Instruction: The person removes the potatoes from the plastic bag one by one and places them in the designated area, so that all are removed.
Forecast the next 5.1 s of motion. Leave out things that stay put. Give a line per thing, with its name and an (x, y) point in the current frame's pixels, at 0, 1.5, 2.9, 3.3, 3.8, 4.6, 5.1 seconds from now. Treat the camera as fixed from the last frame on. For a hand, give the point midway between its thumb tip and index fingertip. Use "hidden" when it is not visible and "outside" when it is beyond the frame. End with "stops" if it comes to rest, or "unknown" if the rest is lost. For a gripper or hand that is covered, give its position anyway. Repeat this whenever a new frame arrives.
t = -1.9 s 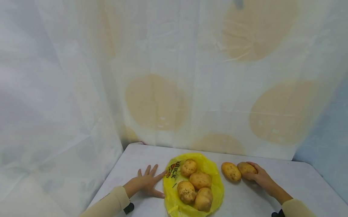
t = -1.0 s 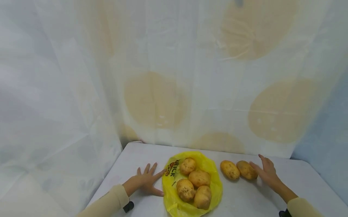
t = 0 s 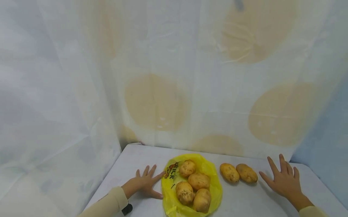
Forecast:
right hand: (265, 164) (257, 162) (229, 167) (223, 168) (215, 169) (207, 170) (201, 172)

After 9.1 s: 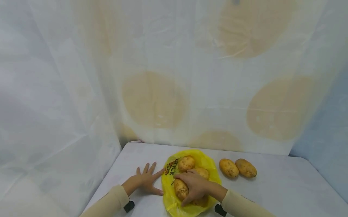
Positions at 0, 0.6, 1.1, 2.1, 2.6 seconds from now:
dark-speckled yellow potato: (182, 189) (182, 183) (184, 174) (191, 173) (197, 174)
right hand: (177, 189) (177, 183) (179, 175) (186, 173) (192, 172)

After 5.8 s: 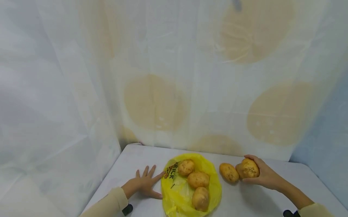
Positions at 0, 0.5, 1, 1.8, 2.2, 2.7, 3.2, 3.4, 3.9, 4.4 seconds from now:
dark-speckled yellow potato: (250, 169) (259, 168) (265, 171) (269, 177) (266, 177) stops
right hand: (244, 166) (252, 166) (260, 169) (266, 175) (262, 175) stops

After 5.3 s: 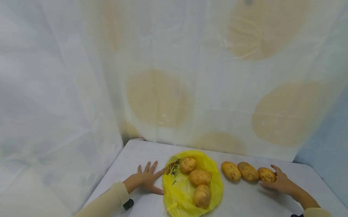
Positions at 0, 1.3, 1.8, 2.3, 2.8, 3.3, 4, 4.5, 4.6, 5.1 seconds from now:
right hand: (267, 172) (248, 166) (237, 168) (229, 172) (221, 178) (214, 186) (200, 196) (196, 203) (196, 203) (196, 199)

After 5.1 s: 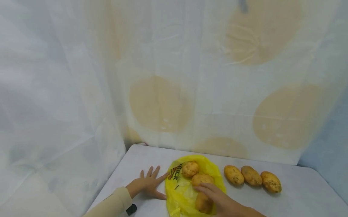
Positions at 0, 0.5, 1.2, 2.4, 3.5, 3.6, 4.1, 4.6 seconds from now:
smooth plump potato: (204, 202) (204, 202) (203, 206) (208, 202) (221, 194) (221, 193) (223, 195) (223, 196)
right hand: (199, 203) (201, 201) (199, 206) (203, 200) (216, 193) (216, 192) (218, 193) (218, 195)

